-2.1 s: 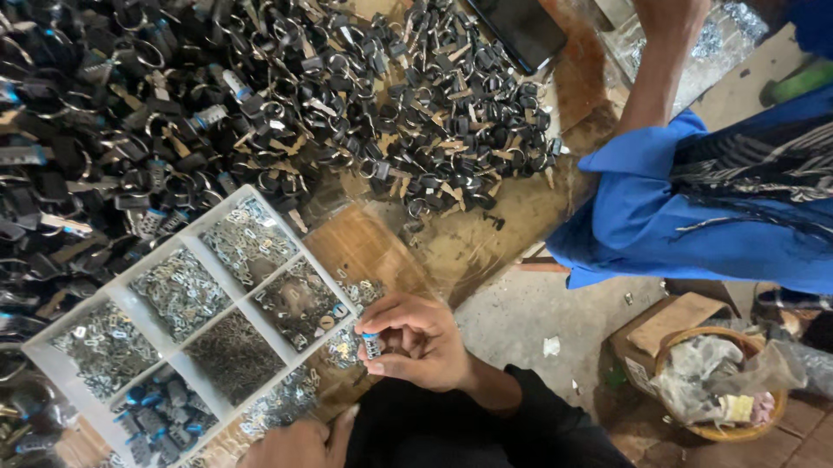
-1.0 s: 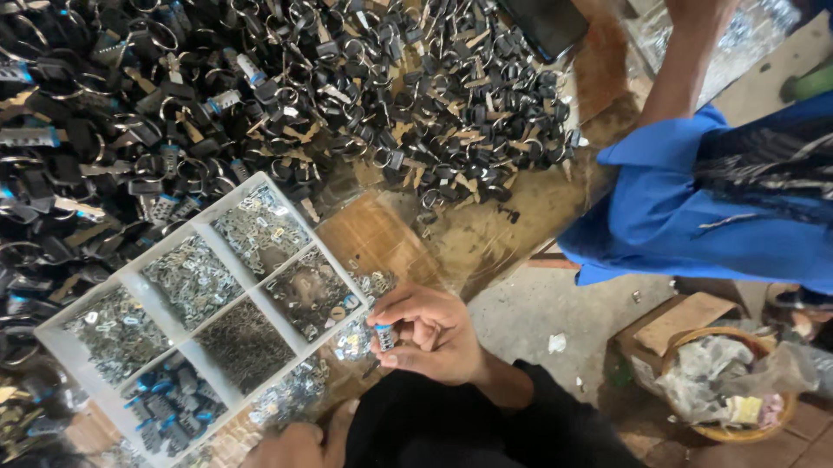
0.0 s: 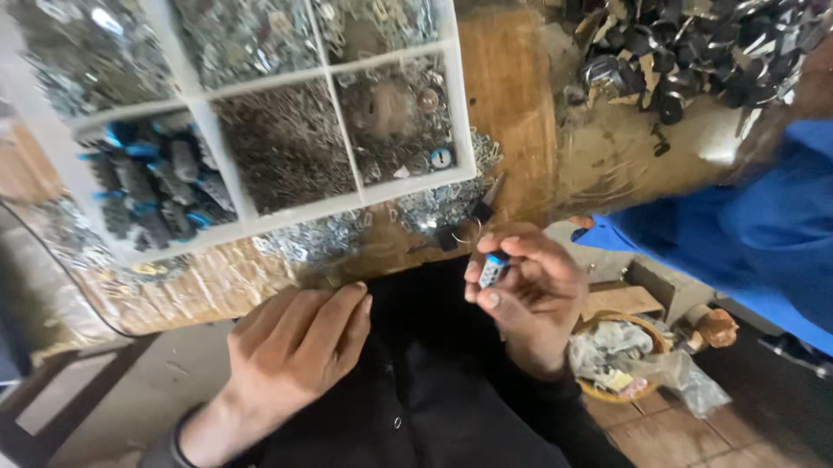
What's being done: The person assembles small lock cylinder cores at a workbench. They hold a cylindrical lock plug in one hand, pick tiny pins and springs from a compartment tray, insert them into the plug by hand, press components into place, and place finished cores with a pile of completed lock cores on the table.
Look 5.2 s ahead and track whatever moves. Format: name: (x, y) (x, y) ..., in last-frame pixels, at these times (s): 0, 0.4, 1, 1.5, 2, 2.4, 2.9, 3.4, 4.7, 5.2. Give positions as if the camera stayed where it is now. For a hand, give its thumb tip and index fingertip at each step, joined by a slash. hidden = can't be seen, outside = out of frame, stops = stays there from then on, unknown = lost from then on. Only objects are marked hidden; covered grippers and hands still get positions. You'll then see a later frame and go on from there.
grey lock plug with blue cap: (492, 270) (457, 320) (459, 326) (440, 319) (390, 325) (335, 348) (371, 333) (400, 330) (377, 341) (375, 376)
left hand: (356, 288)/(347, 285) (360, 298)/(367, 273) (371, 285)/(385, 242) (367, 307)/(381, 285) (361, 329)/(347, 323) (313, 359)/(291, 331) (277, 296)/(234, 258) (312, 336)/(305, 330) (358, 342)/(339, 346) (366, 378)/(356, 344)
right hand: (484, 296)/(507, 251) (449, 348)/(462, 307) (449, 346)/(468, 306) (433, 343)/(448, 302) (393, 346)/(392, 304) (349, 373)/(331, 338) (377, 357)/(374, 315) (401, 353)/(402, 301) (382, 373)/(379, 326) (382, 396)/(374, 359)

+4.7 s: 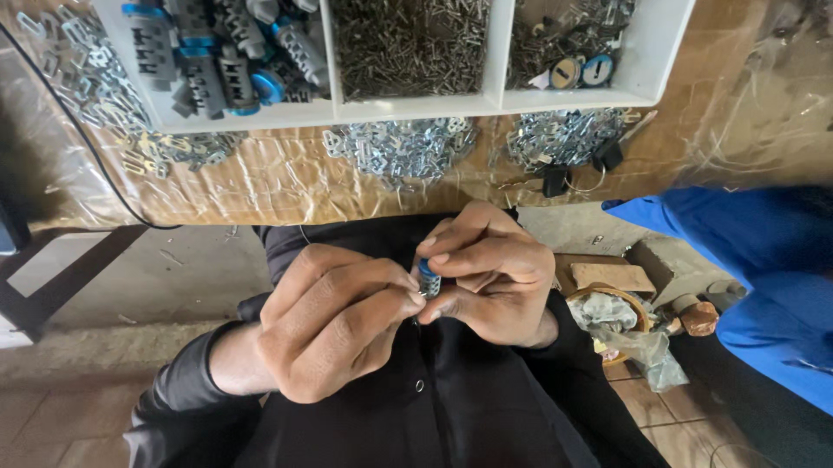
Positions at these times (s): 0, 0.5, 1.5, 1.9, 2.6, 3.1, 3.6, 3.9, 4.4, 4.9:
grey lock plug with blue cap: (429, 279) (424, 317) (472, 283) (445, 304) (473, 285) (522, 284) (470, 276) (457, 268) (559, 63) outside
left hand: (418, 279)/(405, 282) (410, 316)/(408, 279) (474, 296)/(485, 287) (446, 317)/(450, 274) (471, 294)/(474, 281) (457, 230)/(480, 202) (398, 270)/(406, 254) (435, 296)/(445, 281) (385, 22)/outside outside
right hand: (428, 315)/(436, 264) (426, 339)/(427, 300) (467, 314)/(478, 261) (458, 332)/(458, 287) (470, 314)/(479, 261) (523, 313)/(528, 261) (472, 309)/(484, 252) (456, 300)/(460, 252) (516, 115)/outside outside

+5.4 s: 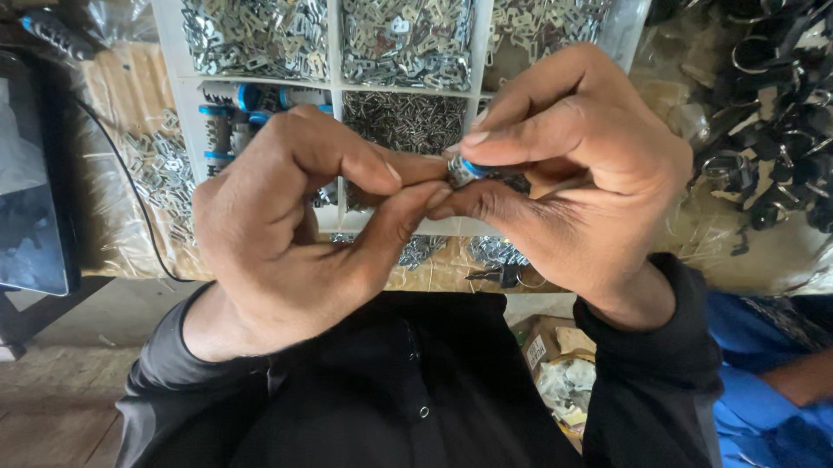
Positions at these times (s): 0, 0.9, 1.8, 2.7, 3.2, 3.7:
grey lock plug with blue cap: (467, 168) (482, 132) (472, 146) (487, 125) (576, 86) (400, 344)
left hand: (423, 178)/(374, 163) (430, 149)/(415, 131) (432, 163)/(398, 139) (396, 169)/(378, 167) (260, 265)/(246, 256) (279, 287)/(255, 253)
right hand: (449, 194)/(478, 141) (457, 161)/(498, 87) (457, 172)/(490, 108) (467, 160)/(504, 81) (556, 150)/(614, 85) (403, 374)/(409, 322)

